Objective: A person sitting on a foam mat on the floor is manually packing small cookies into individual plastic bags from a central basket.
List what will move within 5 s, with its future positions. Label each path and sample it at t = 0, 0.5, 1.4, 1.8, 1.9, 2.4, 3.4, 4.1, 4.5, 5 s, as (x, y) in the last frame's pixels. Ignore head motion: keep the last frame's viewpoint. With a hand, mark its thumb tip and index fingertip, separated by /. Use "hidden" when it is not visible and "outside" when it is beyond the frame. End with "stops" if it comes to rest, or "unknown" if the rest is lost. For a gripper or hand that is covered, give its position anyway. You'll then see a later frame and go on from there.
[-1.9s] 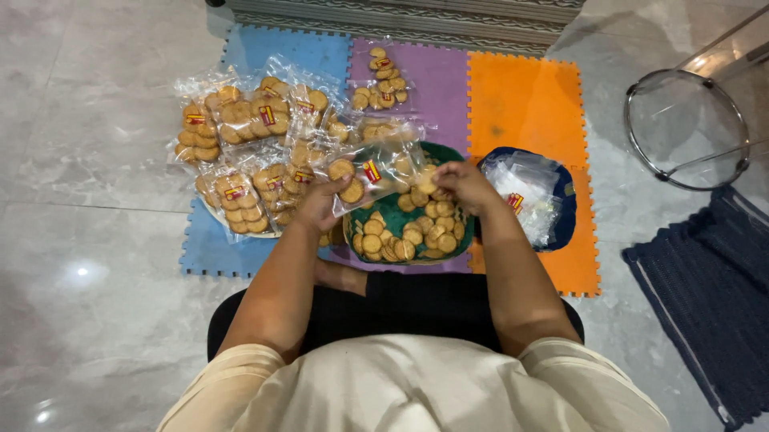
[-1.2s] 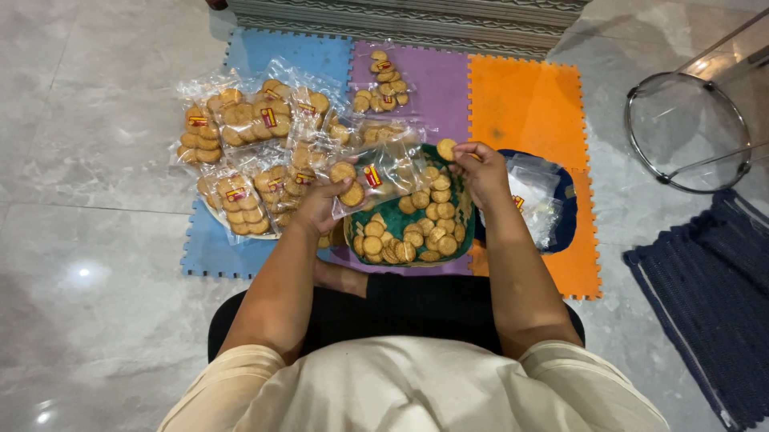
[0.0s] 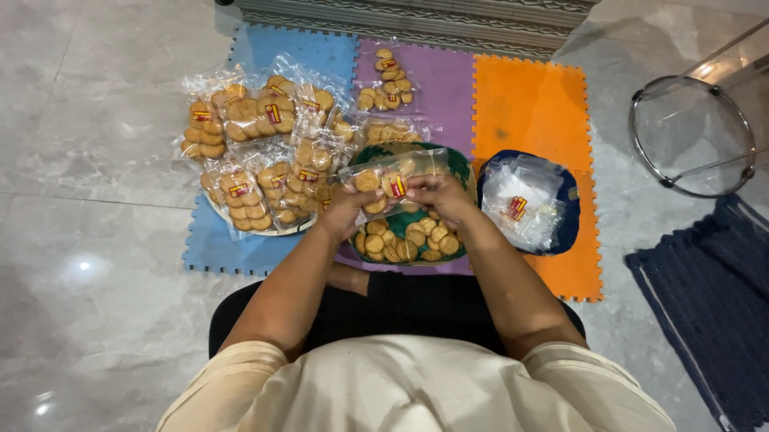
clear plastic bag with red and yellow label: (394, 184) (397, 185) (392, 182) (384, 172) (379, 166) (378, 168) stops
left hand: (380, 197)/(373, 180) (385, 199)/(379, 183) (375, 192)/(374, 185) (360, 177)/(367, 177) (353, 174)/(360, 174) (353, 174)/(357, 174) (349, 176)/(353, 174) (348, 175)/(351, 173) (349, 177)/(351, 173) (353, 180)/(351, 176)
right hand: (407, 197)/(408, 186) (406, 192)/(409, 180) (410, 190)/(406, 180) (441, 159)/(440, 165) (441, 164)/(439, 169) (418, 235)/(414, 226) (467, 161)/(465, 157) (433, 206)/(432, 197) (419, 216)/(412, 205) (448, 149)/(458, 144)

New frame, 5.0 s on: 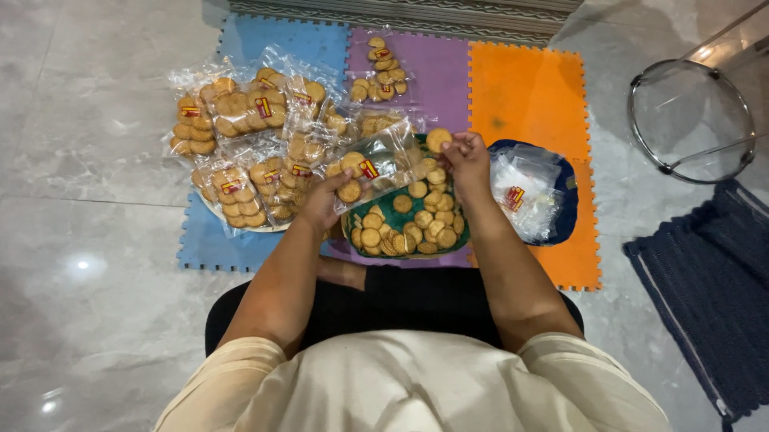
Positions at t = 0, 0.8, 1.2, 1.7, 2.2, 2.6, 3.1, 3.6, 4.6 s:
clear plastic bag with red and yellow label: (373, 167) (377, 173) (383, 175) (387, 178) (389, 180) (391, 179) (390, 181) (372, 168) (368, 165)
round golden cookie: (439, 140) (426, 148) (404, 177) (398, 187) (382, 190) (380, 191) (379, 194) hidden hidden
left hand: (349, 174)/(348, 171) (355, 176)/(355, 175) (362, 180)/(363, 176) (371, 183)/(367, 177) (371, 184)/(365, 176) (373, 188)/(368, 179) (374, 191)/(367, 177) (351, 175)/(343, 166) (348, 175)/(339, 164)
right hand: (445, 142)/(455, 137) (430, 148)/(442, 139) (405, 181)/(406, 155) (410, 191)/(405, 169) (410, 195)/(403, 185) (417, 202)/(400, 178) (412, 203)/(399, 184) (431, 157)/(426, 153) (421, 192)/(414, 184)

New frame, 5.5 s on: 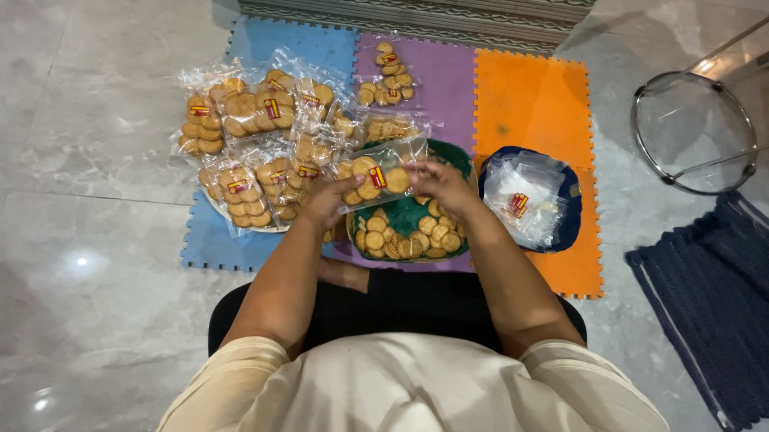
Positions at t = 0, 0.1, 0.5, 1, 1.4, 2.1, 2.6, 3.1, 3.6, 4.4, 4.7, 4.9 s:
clear plastic bag with red and yellow label: (380, 175) (381, 178) (387, 181) (390, 185) (394, 182) (392, 214) (365, 183) (376, 191) (388, 209) stops
round golden cookie: (396, 180) (395, 184) (401, 186) (403, 175) (401, 171) (388, 199) (354, 176) (368, 185) (380, 199) stops
round golden cookie: hidden hidden hidden hidden hidden hidden hidden hidden (425, 160) (425, 178) (422, 187) (418, 192)
left hand: (361, 186)/(352, 172) (364, 185)/(354, 170) (369, 188)/(357, 173) (387, 190)/(366, 178) (384, 194)/(376, 180) (395, 214)/(397, 206) (360, 186)/(359, 180) (375, 198)/(372, 193) (385, 217)/(382, 206) (388, 220)/(388, 206) (391, 216)/(391, 202) (392, 217)/(393, 201)
right hand: (410, 176)/(409, 164) (405, 189)/(406, 171) (405, 192)/(413, 183) (411, 187)/(411, 185) (408, 179)/(412, 174) (403, 204)/(408, 198) (441, 193)/(445, 188) (440, 194)/(443, 187) (429, 162)/(437, 147) (430, 183)/(431, 169) (420, 198)/(413, 192) (421, 190)/(416, 192)

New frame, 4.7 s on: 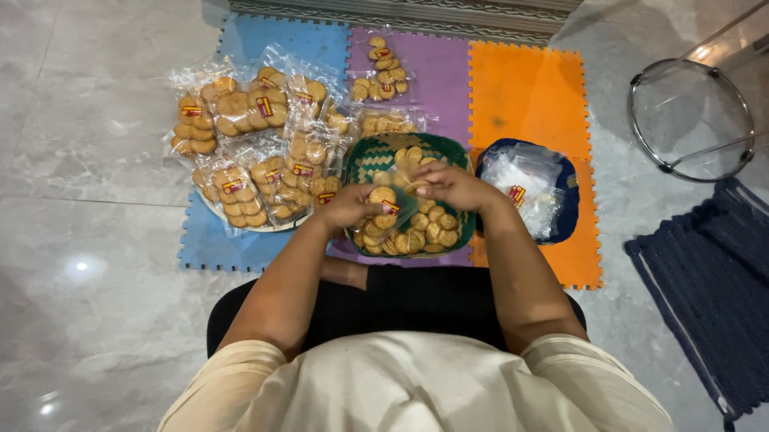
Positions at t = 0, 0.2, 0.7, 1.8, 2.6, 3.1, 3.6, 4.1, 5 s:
clear plastic bag with red and yellow label: (389, 208) (390, 207) (390, 206) (388, 199) (369, 185) (379, 198) (385, 210) stops
round golden cookie: (419, 181) (415, 187) (409, 195) (396, 200) (377, 179) (385, 198) (391, 210) (392, 216) hidden
round golden cookie: hidden hidden hidden hidden hidden (416, 164) (428, 151) (417, 178) (401, 191)
left hand: (389, 211)/(389, 198) (390, 212)/(390, 196) (389, 210)/(391, 196) (388, 206)/(392, 185) (370, 184)/(370, 163) (382, 205)/(385, 183) (385, 215)/(393, 194) (386, 218)/(396, 201) (391, 210)/(395, 190)
right hand: (417, 193)/(410, 186) (419, 185)/(413, 186) (415, 195)/(408, 176) (415, 178)/(419, 163) (419, 201)/(415, 184) (427, 170)/(430, 160) (438, 149)/(437, 138) (417, 181)/(417, 170) (405, 189)/(410, 181)

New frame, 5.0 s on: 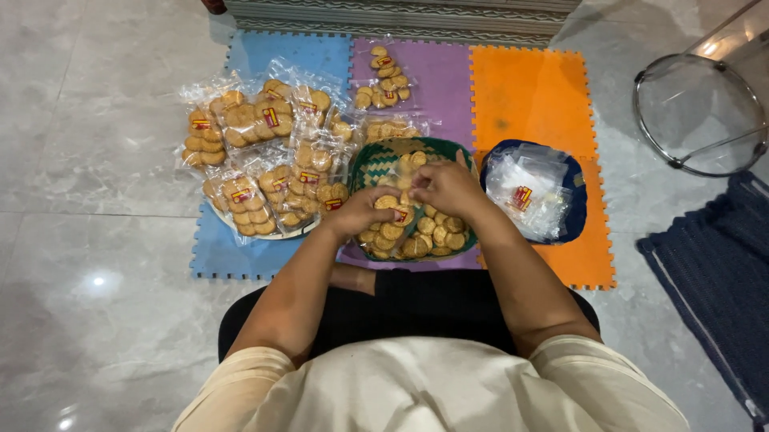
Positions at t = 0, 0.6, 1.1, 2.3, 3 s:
round golden cookie: hidden hidden hidden (416, 182) (401, 196)
left hand: (399, 217)/(402, 197) (400, 207)/(398, 188) (395, 205)/(391, 186) (395, 221)/(397, 199) (405, 217)/(402, 205)
right hand: (412, 196)/(418, 188) (428, 159)/(429, 149) (444, 214)/(446, 209) (415, 188)/(414, 180) (409, 195)/(413, 188)

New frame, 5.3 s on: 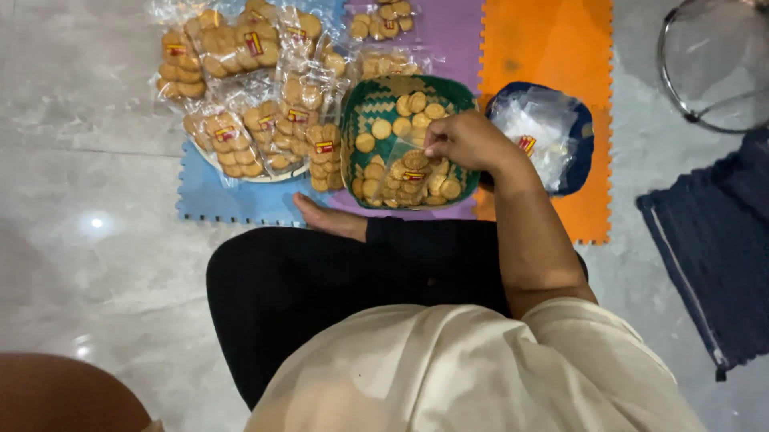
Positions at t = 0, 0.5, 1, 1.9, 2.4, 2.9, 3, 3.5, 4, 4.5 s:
clear plastic bag with red and yellow label: (408, 172) (409, 175) (417, 158) (415, 173) (403, 173) (396, 156) (395, 157) (392, 160) (398, 158) (404, 159)
right hand: (428, 158)/(429, 153) (431, 150)/(430, 143) (443, 140)/(444, 137) (431, 149)/(434, 140) (419, 146)/(417, 130) (416, 120)/(423, 101) (414, 120)/(418, 115) (412, 123)/(417, 127) (419, 123)/(414, 124) (421, 119)/(417, 120)

